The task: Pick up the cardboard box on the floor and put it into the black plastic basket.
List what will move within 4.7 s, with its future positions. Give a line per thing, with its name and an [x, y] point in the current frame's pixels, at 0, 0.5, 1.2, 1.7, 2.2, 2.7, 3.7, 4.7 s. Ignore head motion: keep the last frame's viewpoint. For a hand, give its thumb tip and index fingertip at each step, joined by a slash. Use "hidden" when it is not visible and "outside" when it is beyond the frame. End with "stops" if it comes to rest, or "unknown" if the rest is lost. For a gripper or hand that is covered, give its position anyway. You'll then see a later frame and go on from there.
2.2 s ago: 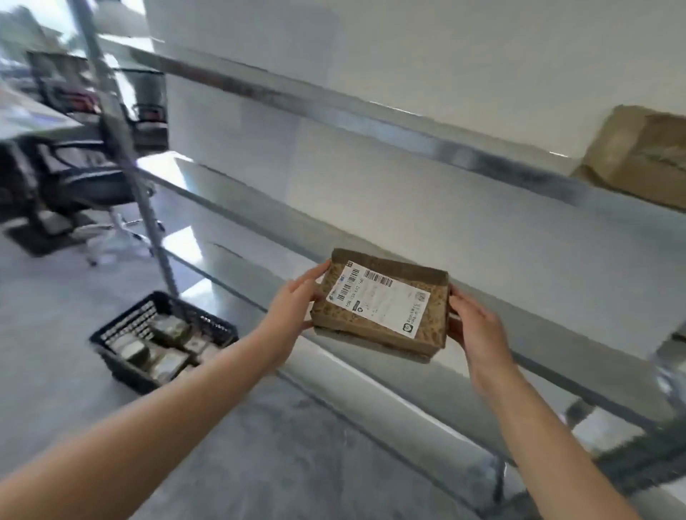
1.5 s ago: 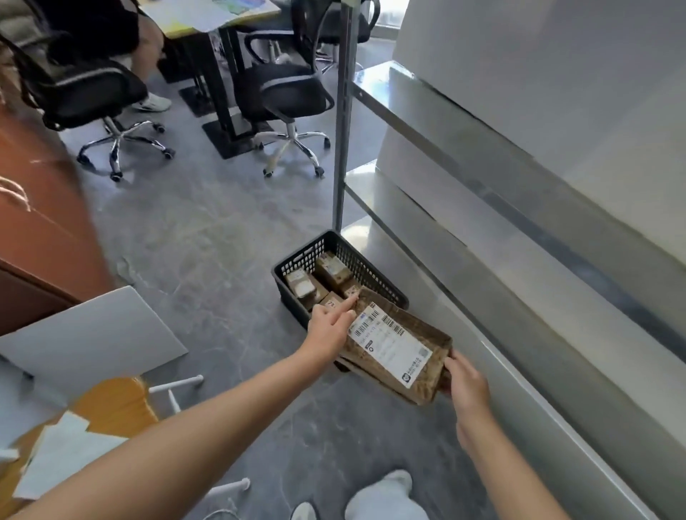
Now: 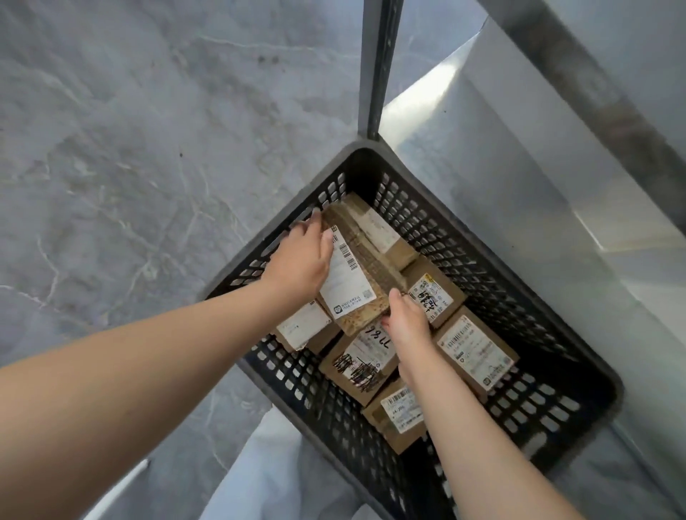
left hand: [331, 229]/[317, 207] [329, 264]/[326, 234] unknown
right hand: [391, 291]/[388, 295] [422, 314]/[439, 287] unknown

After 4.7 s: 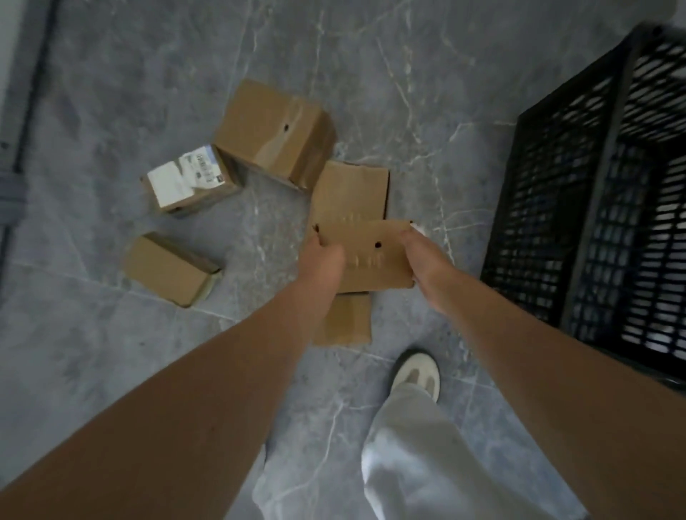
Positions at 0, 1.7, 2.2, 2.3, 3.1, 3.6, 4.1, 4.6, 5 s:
cardboard box marked 786: [364, 255] hidden hidden hidden hidden hidden outside outside outside

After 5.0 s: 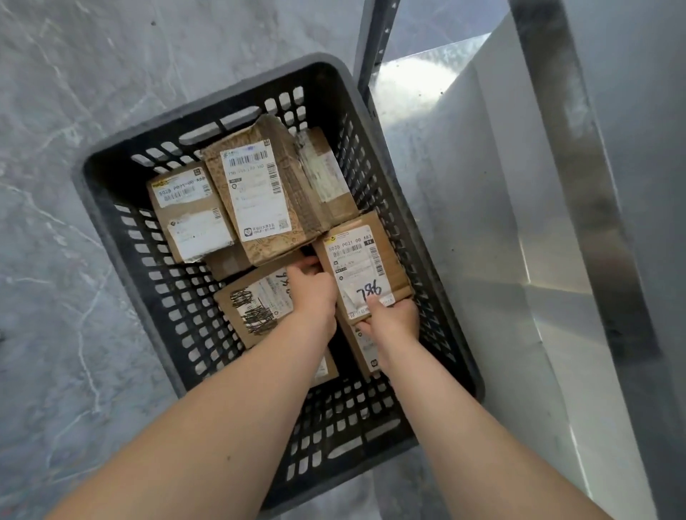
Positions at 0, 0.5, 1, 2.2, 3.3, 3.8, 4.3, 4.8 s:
left hand: [327, 282]/[318, 262] [299, 345]/[309, 292] unknown
right hand: [369, 299]/[375, 294] [387, 314]/[385, 297] unknown

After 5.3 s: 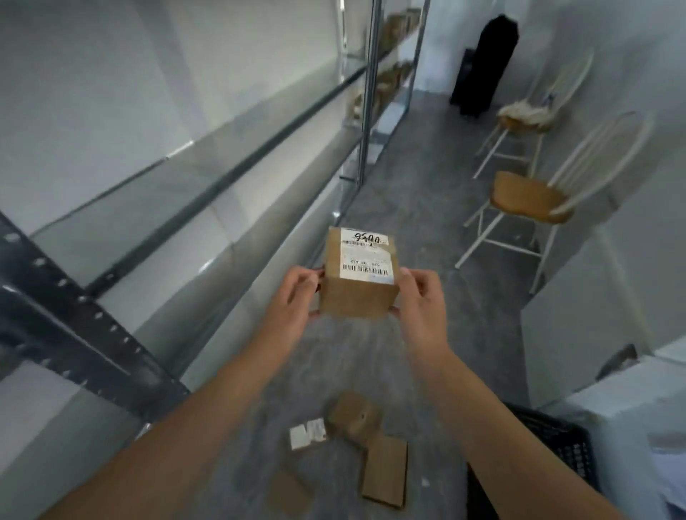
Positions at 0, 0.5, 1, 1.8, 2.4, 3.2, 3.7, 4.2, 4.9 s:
right hand: [401, 272]/[398, 277] outside unknown

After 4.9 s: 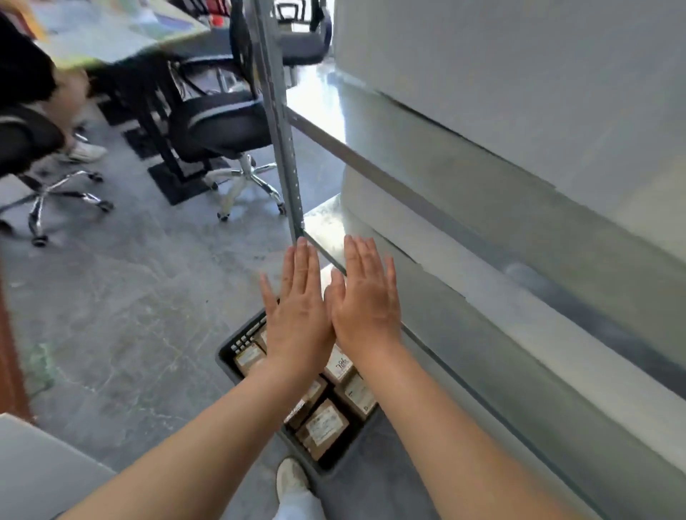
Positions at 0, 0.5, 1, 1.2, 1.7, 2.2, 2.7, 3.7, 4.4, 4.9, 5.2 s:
slim cardboard box with white and blue label: hidden hidden outside outside outside outside outside hidden hidden outside [366, 503]

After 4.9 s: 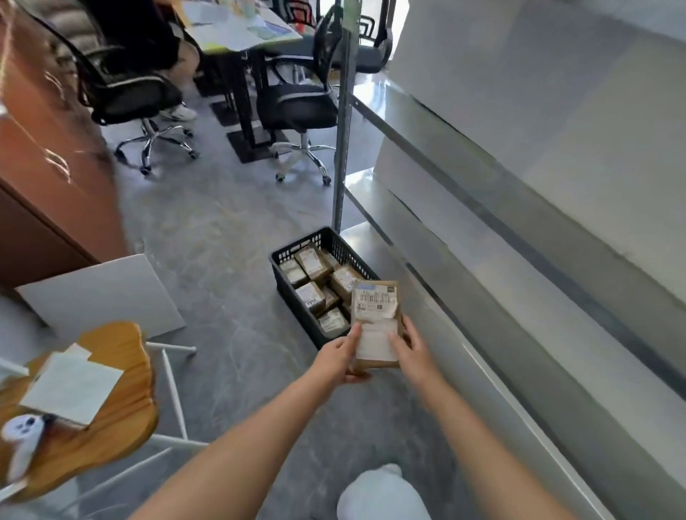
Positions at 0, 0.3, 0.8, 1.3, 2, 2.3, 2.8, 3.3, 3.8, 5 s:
slim cardboard box with white and blue label: [375, 323] [362, 271] [352, 274] [332, 296] [329, 278] [333, 285] [333, 285] hidden hidden hidden
left hand: [362, 325]/[369, 345] [351, 271]/[358, 286] [343, 276]/[346, 276] [330, 304]/[330, 300] [331, 282]/[333, 283] [323, 200]/[325, 200] [374, 80]/[372, 57] [634, 141]/[679, 71] unknown
right hand: [386, 330]/[394, 307] [370, 273]/[378, 259] [357, 273]/[361, 263] [338, 294]/[337, 288] [332, 279]/[333, 280] [333, 195]/[341, 189] [386, 79]/[407, 54] [672, 217]/outside unknown

